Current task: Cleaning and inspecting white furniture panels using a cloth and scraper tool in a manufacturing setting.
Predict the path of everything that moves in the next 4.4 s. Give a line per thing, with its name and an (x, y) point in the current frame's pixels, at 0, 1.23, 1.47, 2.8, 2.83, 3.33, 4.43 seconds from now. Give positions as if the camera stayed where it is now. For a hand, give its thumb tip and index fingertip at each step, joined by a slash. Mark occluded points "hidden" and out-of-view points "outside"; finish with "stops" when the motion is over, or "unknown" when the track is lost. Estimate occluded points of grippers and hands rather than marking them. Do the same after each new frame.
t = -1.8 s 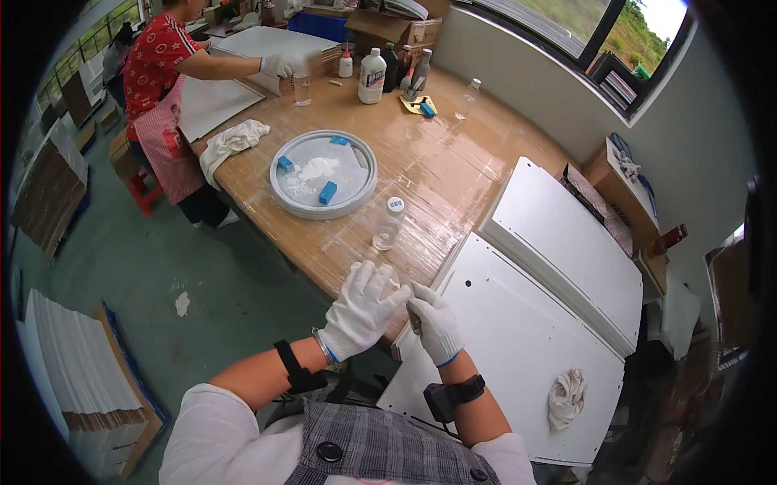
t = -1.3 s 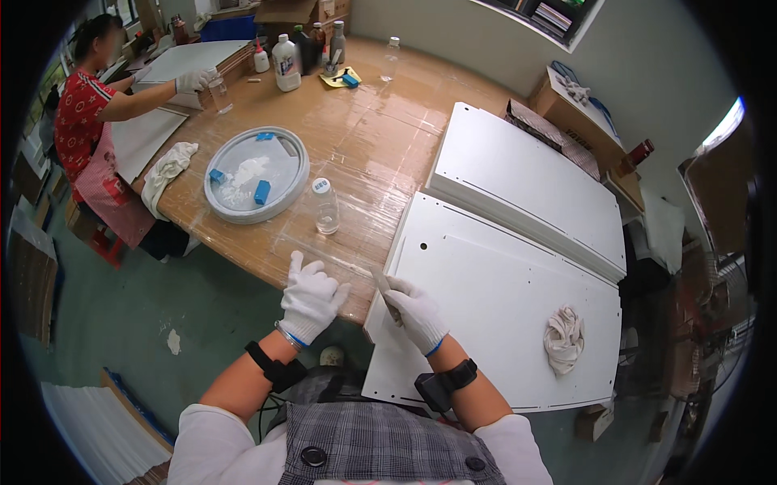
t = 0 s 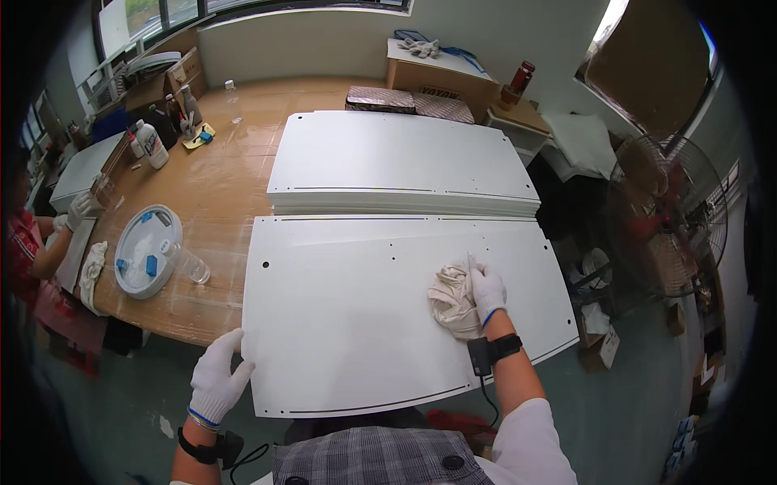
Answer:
small metal scraper blade: (471, 262) (459, 233) (525, 239) (520, 222) (501, 223) (569, 265) (594, 344)
off-white cleaning cloth: (454, 301) (365, 339) stops
white furniture panel: (401, 318) (419, 313) (419, 313) (424, 301) stops
left hand: (252, 366)/(240, 335) (282, 354)/(269, 325) (278, 352)/(267, 324) (261, 345)/(254, 321) (262, 344)/(255, 320) (250, 338)/(244, 315) (250, 330)/(244, 308)
right hand: (474, 271)/(474, 268) (457, 241)/(460, 234) (517, 241)/(518, 239) (517, 232)/(516, 227) (504, 231)/(502, 223) (566, 270)/(565, 270) (587, 346)/(591, 340)

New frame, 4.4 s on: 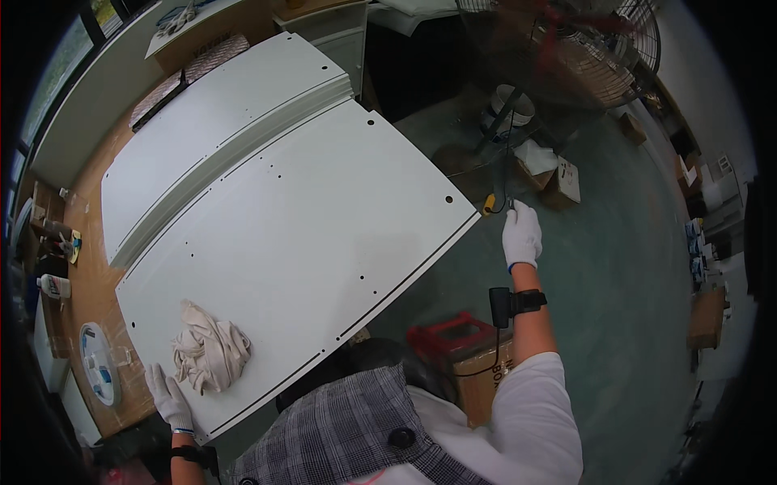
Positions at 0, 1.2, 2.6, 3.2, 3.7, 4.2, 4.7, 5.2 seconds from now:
small metal scraper blade: (511, 205) (496, 195) (234, 417) (200, 440) (150, 364) (130, 355) stops
off-white cleaning cloth: (210, 349) (210, 349) (160, 383) (165, 460) (182, 483) (161, 443) (262, 373) (204, 412)
white furniture panel: (297, 255) (297, 255) (297, 255) (297, 255) (297, 255) (297, 255) (261, 244) (268, 246)
left hand: (167, 381)/(154, 366) (166, 382)/(153, 368) (163, 405)/(152, 392) (178, 479)/(165, 468) outside (193, 470)/(154, 448) (213, 420)/(216, 406) (211, 423)/(215, 409)
right hand: (502, 213)/(505, 202) (500, 205)/(501, 194) (267, 413)/(240, 399) (226, 442)/(204, 430) (156, 375)/(155, 368) (186, 472)/(162, 450) (229, 336)/(226, 297) (179, 410)/(155, 394)

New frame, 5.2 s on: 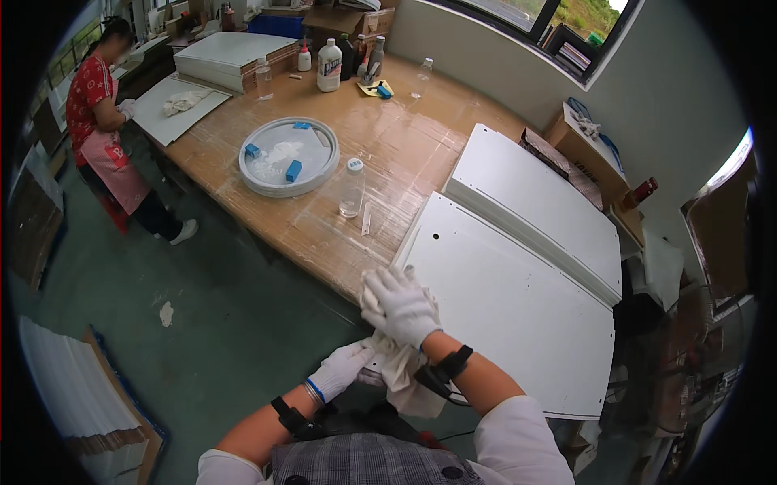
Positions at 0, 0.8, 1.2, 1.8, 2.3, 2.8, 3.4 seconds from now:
off-white cleaning cloth: (398, 346) (379, 346) (439, 365) (553, 405) (615, 390) (545, 319) (637, 357)
white furniture panel: (510, 315) (500, 315) (498, 321) (486, 328) (488, 319) (494, 337) (496, 327)
left hand: (369, 350)/(378, 345) (334, 323)/(351, 335) (366, 316)/(363, 325) (314, 286)/(315, 301) (306, 287)/(299, 290) (336, 297)/(323, 304) (342, 306)/(327, 317)
right hand: (370, 311)/(372, 275) (372, 364)/(371, 338) (408, 372)/(414, 350) (567, 414)/(573, 399) (637, 390)/(635, 384) (537, 300)/(543, 281) (664, 343)/(658, 335)

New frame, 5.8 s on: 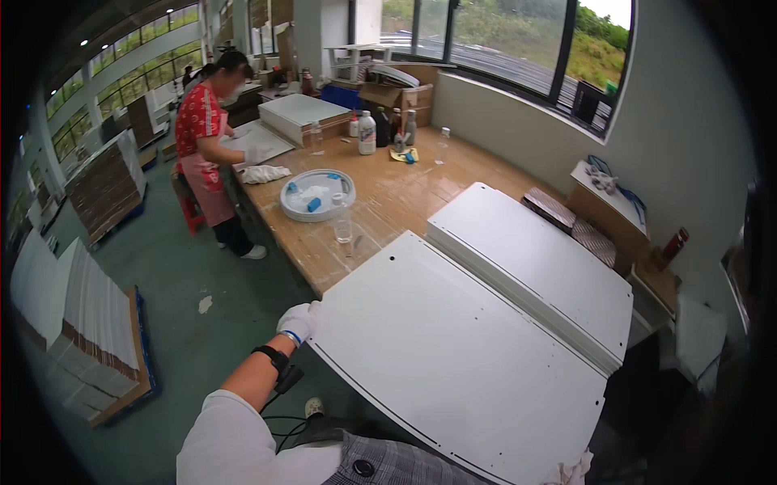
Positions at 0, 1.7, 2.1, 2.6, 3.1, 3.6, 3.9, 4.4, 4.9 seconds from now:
off-white cleaning cloth: (573, 470) (618, 381) (566, 392) (577, 375) (604, 399) (580, 439) (561, 449) (563, 465) (550, 398)
white furniture panel: (461, 358) (528, 276) (533, 280) (544, 273) (545, 267) stops
white furniture panel: hidden (477, 359) (477, 359) (477, 359) (477, 359) (478, 364) (471, 364) (475, 377) (467, 371)
left hand: (315, 302)/(311, 315) (406, 219)/(393, 226) (407, 247)/(418, 230) (422, 233)/(433, 222) (423, 235)/(421, 214) (391, 251)/(382, 229) (361, 278)/(347, 265) (364, 292)/(350, 279) (354, 289)/(355, 279)
right hand: (585, 469)/(579, 463) (632, 369)/(626, 362) (585, 373)/(581, 368) (597, 353)/(593, 365) (622, 386)/(617, 383) (604, 428)/(598, 427) (583, 440)/(578, 451) (585, 455)/(585, 462) (549, 391)/(578, 390)

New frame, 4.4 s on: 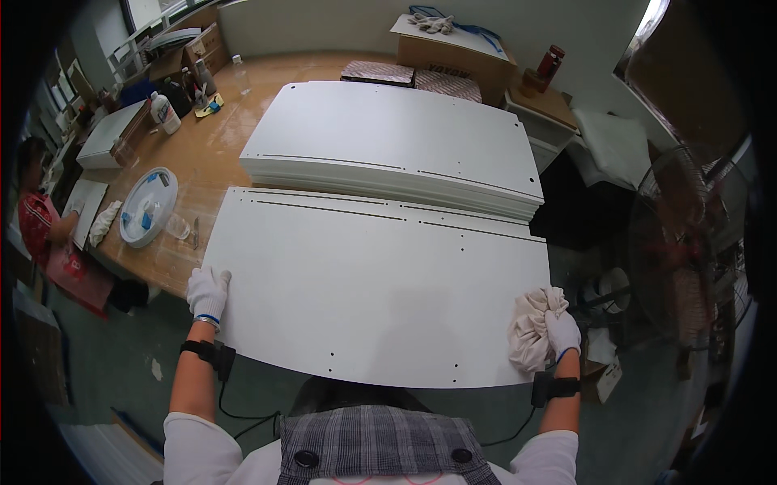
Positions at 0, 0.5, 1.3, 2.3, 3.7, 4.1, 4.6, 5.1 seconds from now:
small metal scraper blade: (195, 233) (195, 233) (195, 233) (210, 237) (435, 237) (541, 247) stops
off-white cleaning cloth: (534, 327) (476, 269) (371, 269) (360, 297) (251, 321) (239, 324) (236, 317) (235, 318)
white furniture panel: (382, 289) (372, 286) (365, 293) stops
left hand: (226, 275)/(208, 270) (218, 278)/(213, 268) (194, 309)/(196, 305) (198, 256)/(197, 256) (254, 328)/(257, 308) (238, 319)/(235, 307) (237, 327)/(233, 304) (235, 326)/(232, 303)
right hand: (552, 310)/(557, 314) (471, 263)/(503, 248) (370, 273)/(389, 248) (361, 303)/(375, 270) (429, 249)/(431, 257) (536, 257)/(540, 254) (538, 253)/(545, 250) (539, 256)/(546, 250)

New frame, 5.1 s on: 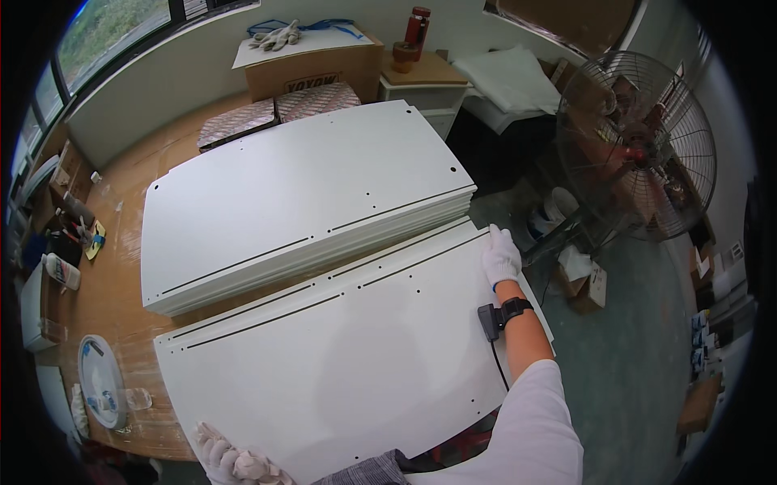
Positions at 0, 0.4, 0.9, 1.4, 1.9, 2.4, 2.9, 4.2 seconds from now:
small metal scraper blade: (492, 229) (494, 227) (413, 254) (416, 256) (384, 288) (290, 346) (347, 297) (188, 333)
off-white cleaning cloth: (246, 463) (249, 463) (257, 470) (257, 468) (254, 465) (255, 464) (251, 469) outside
left hand: (251, 468)/(234, 454) (247, 462)/(239, 458) (248, 464)/(237, 458) (253, 462)/(240, 455) (256, 462)/(243, 453) (258, 463)/(244, 451) (255, 464)/(241, 455) outside
right hand: (492, 240)/(495, 229) (496, 233)/(500, 227) (435, 262)/(432, 249) (413, 278)/(414, 258) (378, 298)/(381, 278) (316, 349)/(310, 325) (342, 315)/(348, 293) (209, 335)/(203, 313)

